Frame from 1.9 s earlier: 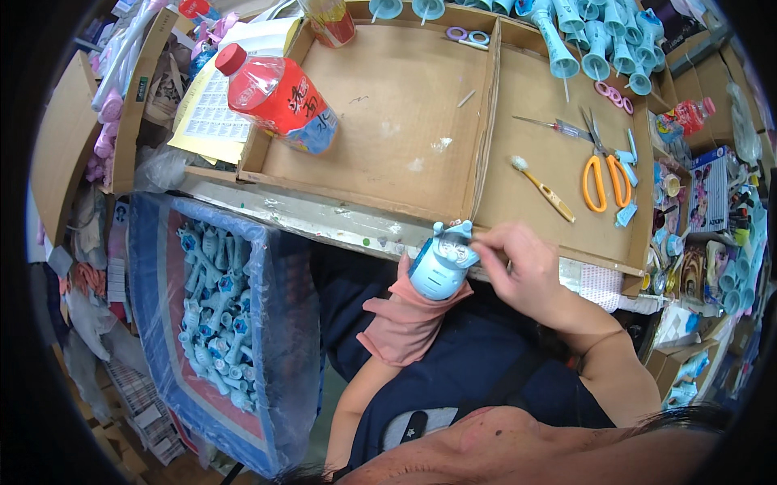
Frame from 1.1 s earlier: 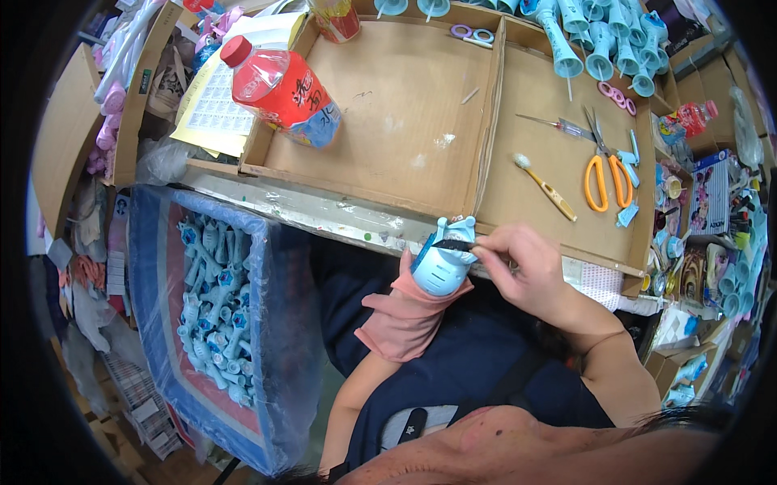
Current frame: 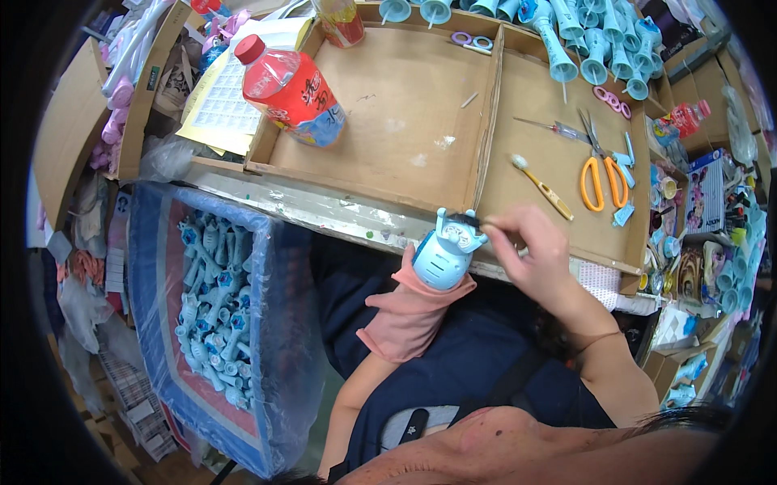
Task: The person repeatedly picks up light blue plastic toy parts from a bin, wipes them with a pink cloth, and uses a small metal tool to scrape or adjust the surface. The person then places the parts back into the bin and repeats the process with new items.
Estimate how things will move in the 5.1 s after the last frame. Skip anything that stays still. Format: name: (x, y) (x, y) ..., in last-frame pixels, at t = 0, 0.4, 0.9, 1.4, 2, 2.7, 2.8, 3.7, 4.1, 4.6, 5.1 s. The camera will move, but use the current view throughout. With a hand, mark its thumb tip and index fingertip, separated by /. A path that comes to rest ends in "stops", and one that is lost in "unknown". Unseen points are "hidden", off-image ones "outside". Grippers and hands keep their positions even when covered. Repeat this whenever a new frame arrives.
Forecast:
light blue toy wand: (442, 257) (444, 257) (433, 252) (359, 279) (373, 312) (407, 276) (414, 259) (314, 280) (323, 273) (349, 249) (353, 243)
small metal scraper knife: (474, 222) (473, 213) (470, 221) (480, 227) (501, 251) stops
pink cloth: (407, 314) (408, 315) (408, 310) (366, 329) (338, 331) (359, 327) (359, 337) (310, 332) (308, 334) (342, 328) (370, 307)
left hand: (470, 282)/(462, 248) (473, 277)/(462, 247) (463, 263)/(450, 231) (377, 286)/(367, 256) (342, 332)/(350, 295) (405, 287)/(389, 264) (414, 290)/(397, 257) (253, 300)/(284, 255) (265, 300)/(302, 256) (383, 296)/(378, 266) (394, 277)/(391, 259)
right hand: (484, 232)/(493, 226) (487, 224)/(495, 217) (474, 228)/(485, 224) (488, 256)/(491, 253) (493, 248)/(498, 238) (439, 307)/(435, 275) (386, 313)/(373, 288) (408, 311)/(382, 297) (407, 269)/(387, 303) (408, 309)/(412, 276) (403, 320)/(395, 275)

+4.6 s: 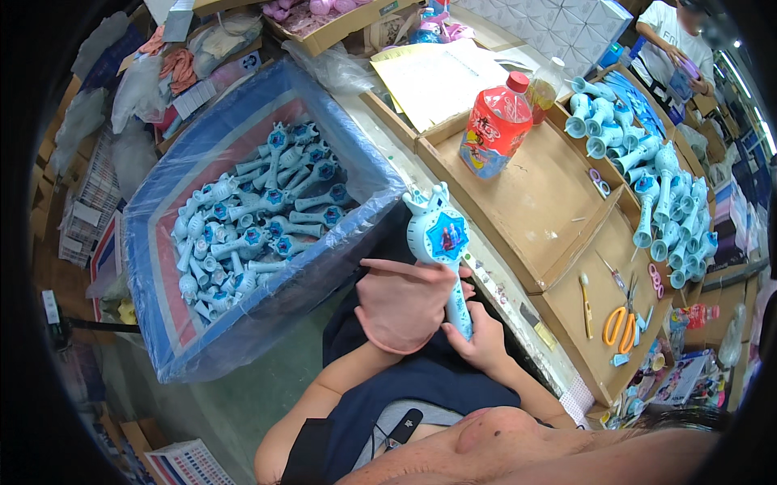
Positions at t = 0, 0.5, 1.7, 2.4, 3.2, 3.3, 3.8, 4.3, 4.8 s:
light blue toy wand: (444, 255) (440, 254) (623, 169) hidden hidden hidden hidden hidden hidden
pink cloth: (403, 306) (414, 309) (398, 302) (360, 306) (361, 301) (369, 301) (365, 285) (188, 265) (190, 274)
red-labeled plastic bottle: (495, 127) (495, 127) (495, 127) (495, 127) (406, 215) (396, 196) (477, 138) (497, 124) (497, 124)
left hand: (461, 302)/(468, 279) (451, 300)/(459, 286) (434, 299)/(433, 283) (390, 300)/(386, 297) (415, 274)/(397, 251) (389, 265)/(379, 243) (344, 248)/(362, 241) (170, 240)/(186, 221) (183, 254)/(197, 264)
right hand: (443, 331)/(459, 309) (432, 336)/(448, 300) (624, 182)/(616, 198) (563, 132)/(573, 121) (420, 232)/(388, 242) (408, 219)/(376, 225) (471, 161)/(500, 118) (438, 135)/(441, 107) (347, 250)/(344, 252)

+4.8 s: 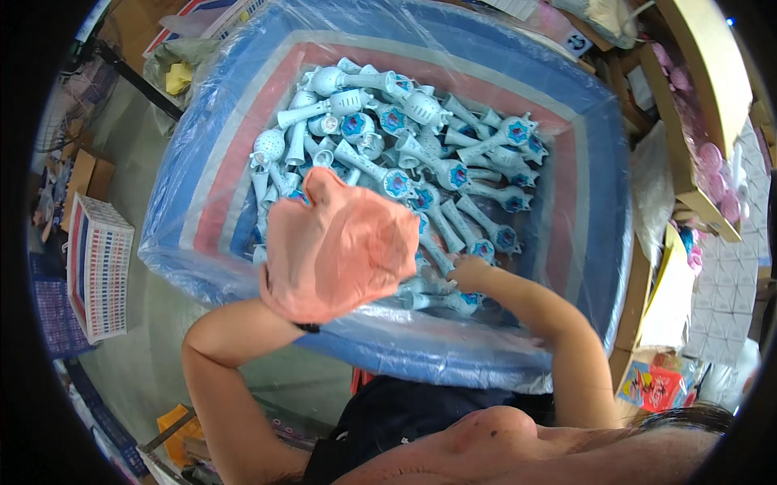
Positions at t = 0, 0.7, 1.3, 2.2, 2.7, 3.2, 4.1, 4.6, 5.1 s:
pink cloth: (338, 249) (341, 229) (480, 387) (501, 440) (492, 437) (492, 405) (505, 430) (487, 458) (506, 481)
light blue toy wand: hidden (530, 233) (565, 388) (521, 407) (509, 434) (494, 436) (497, 441) (509, 438) (509, 453)
left hand: (356, 208)/(361, 239) (342, 174)/(354, 205) (502, 377)/(533, 356) (565, 428)/(559, 399) (547, 401)/(562, 428) (524, 402)/(532, 403) (537, 434)/(539, 422) (534, 455)/(550, 441) (540, 472)/(559, 470)
right hand: (458, 286)/(450, 281) (558, 254)/(544, 238) (506, 432)/(520, 412) (466, 422)/(485, 416) (454, 464)/(460, 448) (466, 463)/(481, 455) (465, 464)/(482, 457) (481, 428)/(499, 427) (498, 423)/(511, 427)

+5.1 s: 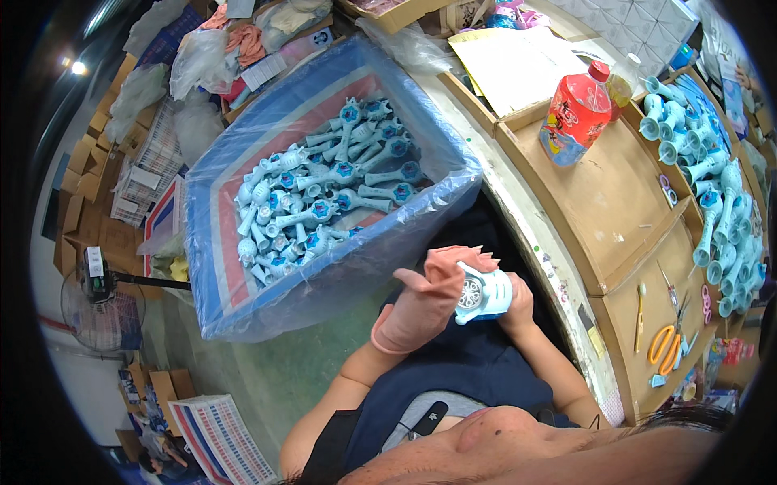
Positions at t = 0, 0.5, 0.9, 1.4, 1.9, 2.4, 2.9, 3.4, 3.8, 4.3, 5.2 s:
pink cloth: (425, 303) (383, 275) (416, 289) (443, 299) (450, 308) (453, 314) (452, 308) (456, 306) (412, 264) (416, 262) (425, 277)
light blue toy wand: (484, 295) (441, 268) (442, 248) (487, 263) (509, 238) (526, 241) (524, 230) (519, 239) (461, 273) (465, 285) (475, 301)
left hand: (490, 282)/(488, 261) (370, 221)/(421, 209) (425, 242)/(467, 239) (474, 295)/(495, 294) (488, 312)/(494, 307) (504, 319)/(495, 296) (511, 312)/(506, 293) (489, 262)/(501, 288) (443, 227)/(468, 237) (437, 228)/(453, 235) (475, 262)/(472, 267)
right hand: (491, 286)/(498, 279) (466, 323)/(483, 309) (468, 312)/(453, 328) (508, 230)/(516, 192) (561, 191)/(568, 167) (557, 188)/(555, 167) (567, 219)/(519, 194) (506, 235)/(500, 223) (465, 308)/(480, 284) (456, 311)/(475, 286) (475, 322)/(491, 305)

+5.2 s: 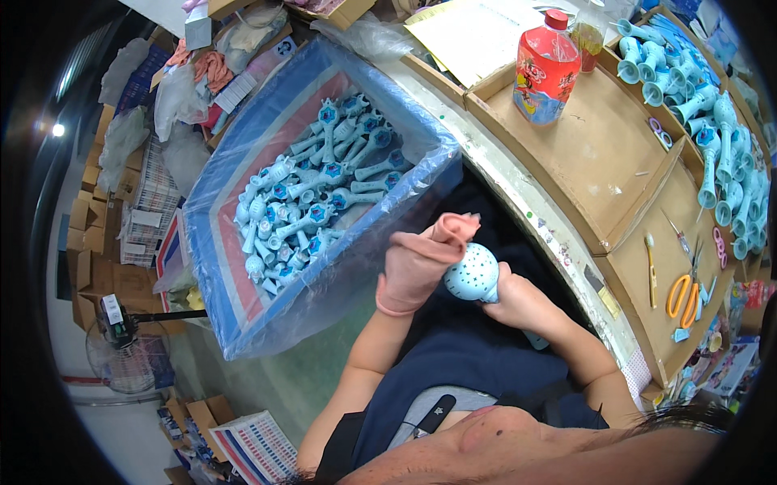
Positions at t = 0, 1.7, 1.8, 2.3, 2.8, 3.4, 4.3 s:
pink cloth: (419, 263) (430, 287) (428, 285) (432, 275) (440, 295) (445, 297) (437, 266)
light blue toy wand: (476, 279) (495, 290) (492, 287) (491, 241) (503, 258) (499, 259) (503, 221)
left hand: (467, 239)/(465, 245) (476, 263)/(470, 250) (473, 258)/(472, 245) (480, 249)/(463, 231) (509, 293)/(477, 236) (503, 291)/(464, 239) (429, 226)/(448, 215)
right hand: (480, 300)/(494, 279) (491, 333)/(472, 299) (490, 332)/(473, 301) (504, 238)/(482, 272) (547, 228)/(512, 216) (544, 231)/(512, 223) (554, 296)/(525, 279)

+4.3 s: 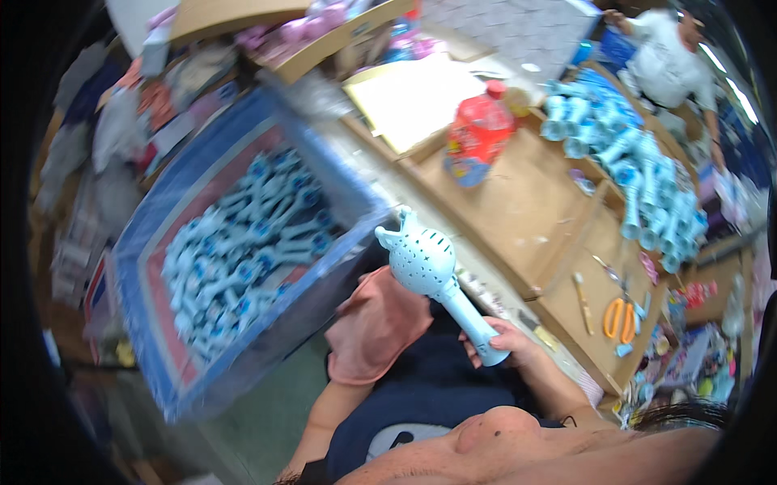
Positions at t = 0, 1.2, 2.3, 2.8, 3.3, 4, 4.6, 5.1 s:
pink cloth: (376, 325) (203, 306) (205, 303) (262, 321) (304, 317) (301, 323) (327, 327) (317, 316)
light blue toy wand: hidden (285, 256) (307, 247) (314, 291) (352, 290) (341, 291) (364, 296) (382, 323)
left hand: (365, 288)/(384, 276) (216, 295)/(206, 292) (215, 274)/(212, 279) (256, 250)/(286, 238) (320, 272)/(326, 246) (306, 264)/(323, 249) (311, 266)/(359, 264) (338, 279)/(352, 287)
right hand: (495, 340)/(463, 330) (409, 202)/(398, 198) (309, 230)/(317, 232) (406, 351)/(358, 305) (375, 332)/(381, 316) (371, 335)/(382, 320) (386, 343)/(394, 326) (427, 361)/(434, 343)

